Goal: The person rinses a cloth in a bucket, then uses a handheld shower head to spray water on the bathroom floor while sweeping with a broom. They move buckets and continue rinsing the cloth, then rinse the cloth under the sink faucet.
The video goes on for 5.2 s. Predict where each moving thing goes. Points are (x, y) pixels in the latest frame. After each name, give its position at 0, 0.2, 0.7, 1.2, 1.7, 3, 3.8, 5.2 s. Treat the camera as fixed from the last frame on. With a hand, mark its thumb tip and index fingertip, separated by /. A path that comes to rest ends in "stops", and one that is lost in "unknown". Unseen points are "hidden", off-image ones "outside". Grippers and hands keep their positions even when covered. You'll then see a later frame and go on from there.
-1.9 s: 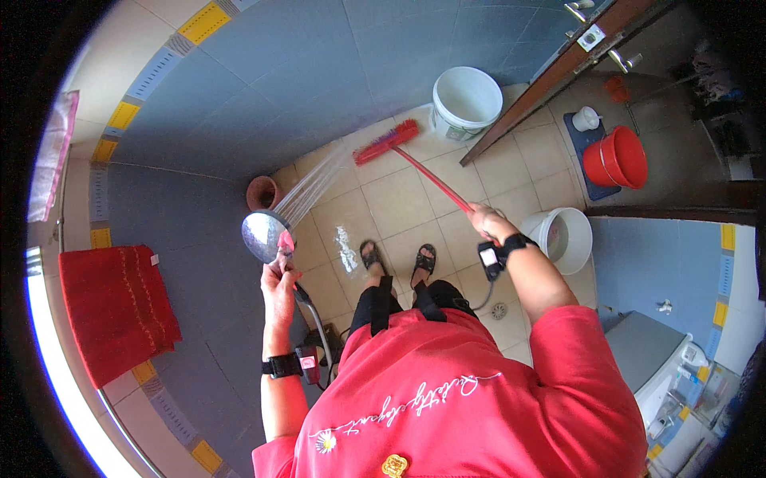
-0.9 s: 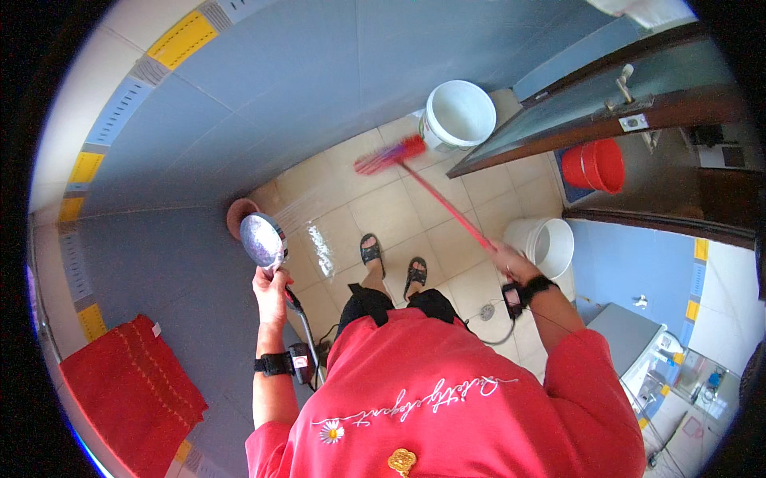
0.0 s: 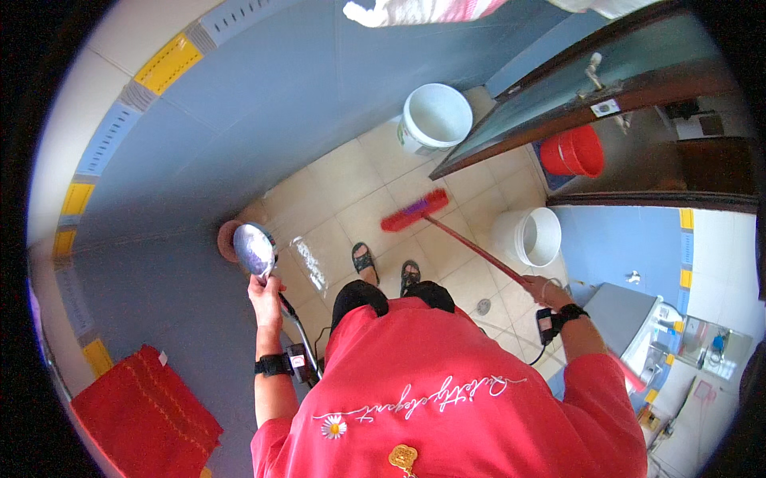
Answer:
chrome handheld shower head: (255, 253) (256, 254) (254, 261) (275, 254) (272, 279) (270, 289) (295, 247) (259, 298)
red long-handled broom: (473, 247) (511, 257) (529, 231) (529, 242) (505, 210) (308, 103) stops
white bucket with green label: (434, 118) (434, 118) (434, 118) (434, 118) (434, 118) (434, 118) (434, 118) (318, 255)
wooden door with frosted glass: (563, 102) (563, 102) (563, 102) (563, 102) (563, 102) (563, 102) (533, 122) (569, 119)
left hand: (275, 278)/(273, 279) (274, 279)/(272, 279) (274, 283)/(273, 283) (300, 276)/(299, 273) (297, 293)/(296, 295) (284, 293)/(288, 304) (316, 255)/(313, 256) (287, 297)/(281, 300)
right hand: (523, 282)/(522, 285) (550, 276)/(550, 276) (557, 231)/(556, 225) (555, 245)/(555, 242) (531, 220)/(524, 213) (336, 139)/(328, 130) (460, 175)/(466, 170) (347, 268)/(355, 254)

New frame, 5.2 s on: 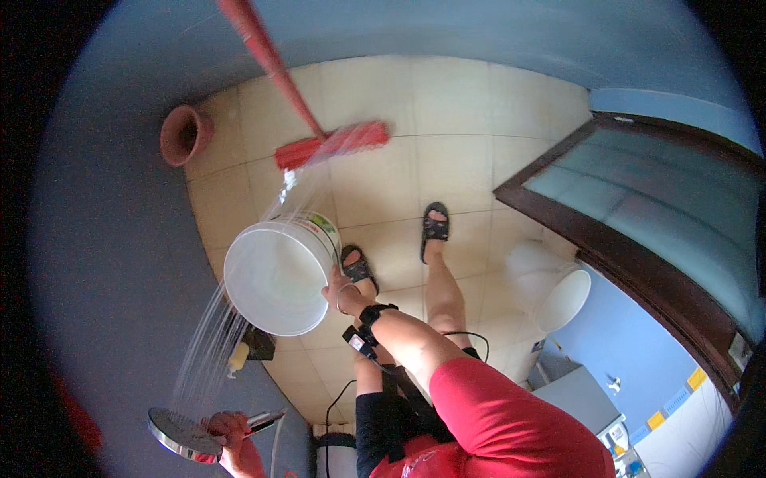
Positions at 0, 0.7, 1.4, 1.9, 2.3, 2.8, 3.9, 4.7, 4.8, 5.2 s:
chrome handheld shower head: (191, 436) (221, 425) (198, 416) (175, 441) (174, 444) (192, 454) (201, 443) (201, 449) (201, 450) (200, 455)
red long-handled broom: (285, 84) (298, 21) (488, 259) (490, 338) (476, 310) (449, 379) (442, 403) (467, 372) (475, 365) (450, 403)
white bucket with green label: (283, 272) (291, 407) stops
left hand: (231, 430)/(223, 427) (246, 432)/(243, 428) (235, 430)/(244, 430) (220, 445)/(223, 443) (224, 446)/(224, 451) (243, 465)/(241, 463) (243, 455)/(240, 453) (245, 458)/(241, 457) (244, 458)/(239, 457) (248, 465)/(243, 462)

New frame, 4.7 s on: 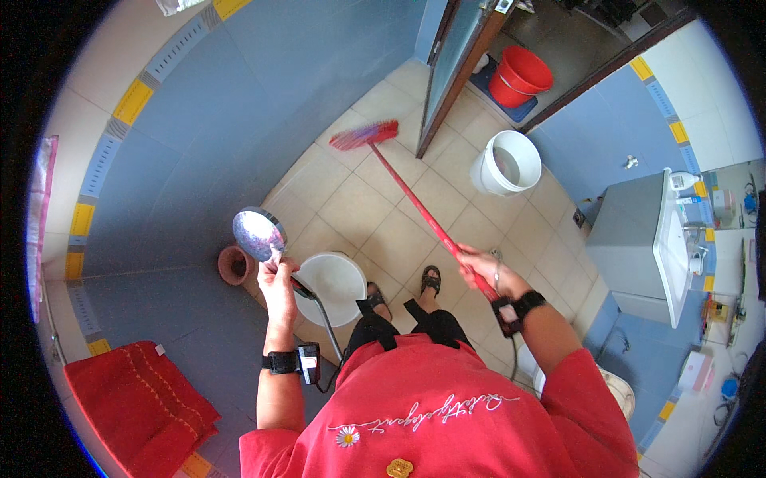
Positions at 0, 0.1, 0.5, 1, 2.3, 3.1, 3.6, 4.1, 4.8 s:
red long-handled broom: (419, 206) (416, 196) (434, 237) (436, 225) (429, 206) (449, 208) (433, 194) (454, 231) (451, 222)
right hand: (461, 258)/(457, 249) (461, 256)/(457, 245) (489, 306)/(483, 294) (489, 294)/(485, 283) (479, 271)/(475, 262) (517, 274)/(509, 264) (483, 252)/(475, 242) (518, 298)/(512, 285) (520, 287)/(514, 279)

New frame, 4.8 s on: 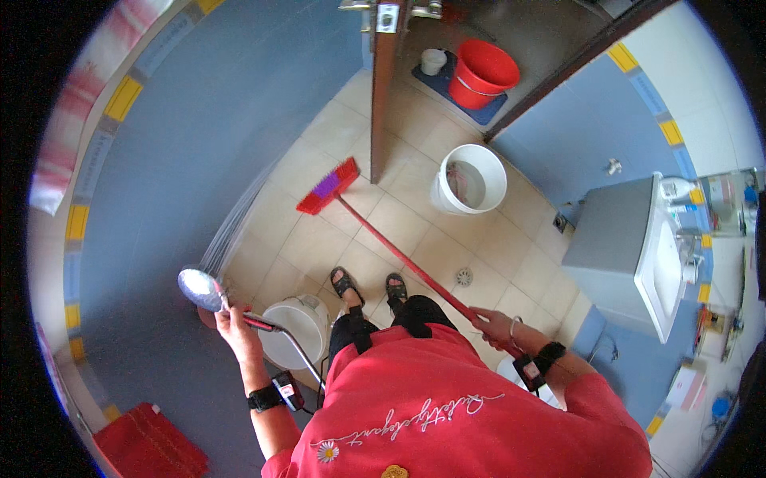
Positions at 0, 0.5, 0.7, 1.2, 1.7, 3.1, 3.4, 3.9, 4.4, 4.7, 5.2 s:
chrome handheld shower head: (205, 292) (211, 291) (207, 288) (209, 287) (209, 290) (204, 289) (208, 287) (211, 286) (208, 286) (209, 293) (237, 292)
red long-handled broom: (399, 253) (387, 235) (386, 237) (388, 243) (386, 217) (399, 225) (374, 201) (405, 200) (428, 209) (444, 205) (455, 188)
left hand: (236, 306)/(236, 306) (241, 304)/(239, 302) (241, 301)/(240, 299) (240, 300)/(240, 299) (241, 304)/(238, 303) (241, 300)/(237, 299) (242, 300)/(241, 299) (241, 300)/(241, 301) (240, 300)/(239, 299) (245, 304)/(243, 302) (269, 304)/(266, 301)
right hand: (470, 320)/(468, 309) (470, 306)/(469, 296) (469, 308)/(468, 301) (473, 313)/(469, 308) (461, 291)/(458, 286) (469, 292)/(466, 286) (432, 260)/(430, 258) (462, 272)/(463, 258) (497, 290)/(500, 272) (514, 280)/(513, 263) (524, 260)/(520, 244)

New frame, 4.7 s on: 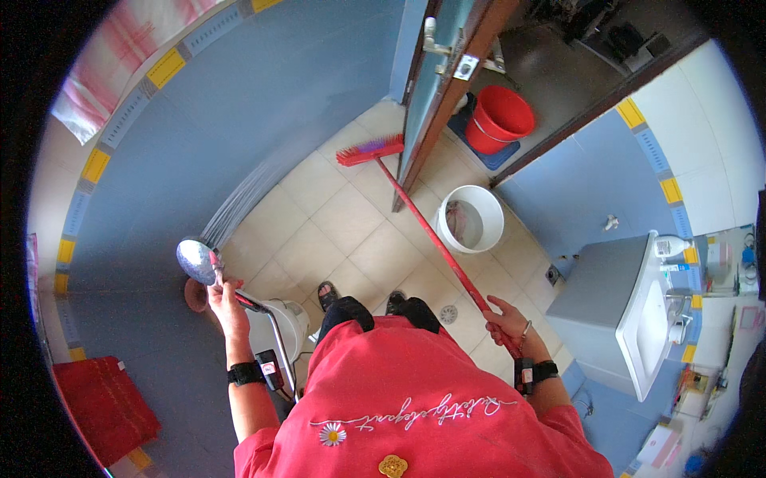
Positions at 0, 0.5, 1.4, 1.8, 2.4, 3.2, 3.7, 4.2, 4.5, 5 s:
chrome handheld shower head: (201, 263) (225, 268) (209, 249) (211, 253) (209, 256) (212, 271) (213, 278) (212, 266) (227, 262) (242, 280)
red long-handled broom: (431, 233) (444, 219) (398, 142) (405, 160) (414, 144) (410, 135) (405, 136) (414, 141) (424, 137) (449, 139)
left hand: (230, 281)/(229, 279) (251, 286)/(249, 282) (230, 266)/(229, 264) (233, 268)/(232, 266) (234, 271)/(232, 267) (239, 283)/(237, 278) (236, 286)/(234, 285) (236, 277)/(235, 277) (252, 274)/(250, 273) (273, 288)/(267, 285)
right hand: (485, 315)/(489, 300) (499, 298)/(499, 283) (453, 182)/(453, 179) (479, 211)/(475, 208) (473, 192)/(468, 189) (466, 172)/(469, 178) (473, 168)/(473, 163) (477, 188)/(479, 188) (479, 179)/(478, 180) (526, 176)/(516, 181)

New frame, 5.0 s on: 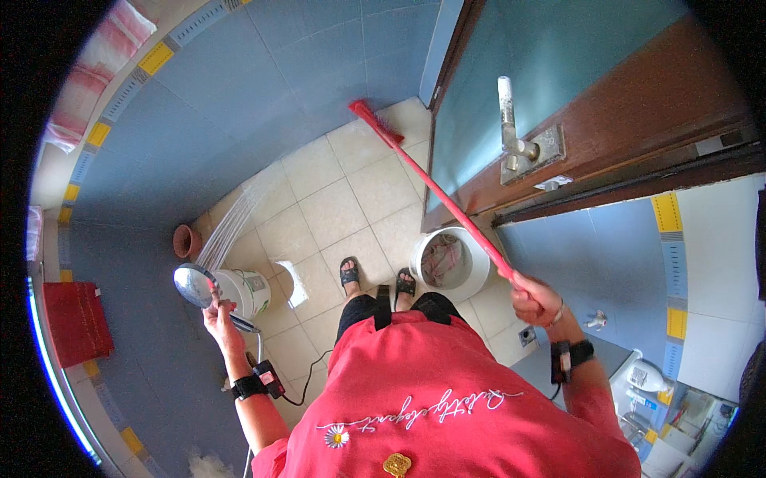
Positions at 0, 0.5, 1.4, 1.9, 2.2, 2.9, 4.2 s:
red long-handled broom: (445, 200) (444, 222) (425, 225) (433, 195) (428, 173) stops
left hand: (224, 302)/(221, 296) (221, 290)/(218, 281) (214, 303)/(212, 302) (219, 299)/(216, 297) (222, 304)/(220, 303) stops
right hand: (516, 275)/(502, 275) (478, 313)/(473, 311) (460, 316)/(460, 320) (474, 284)/(480, 273) (464, 242)/(466, 235) (465, 237)/(468, 229) (465, 247)/(465, 246)

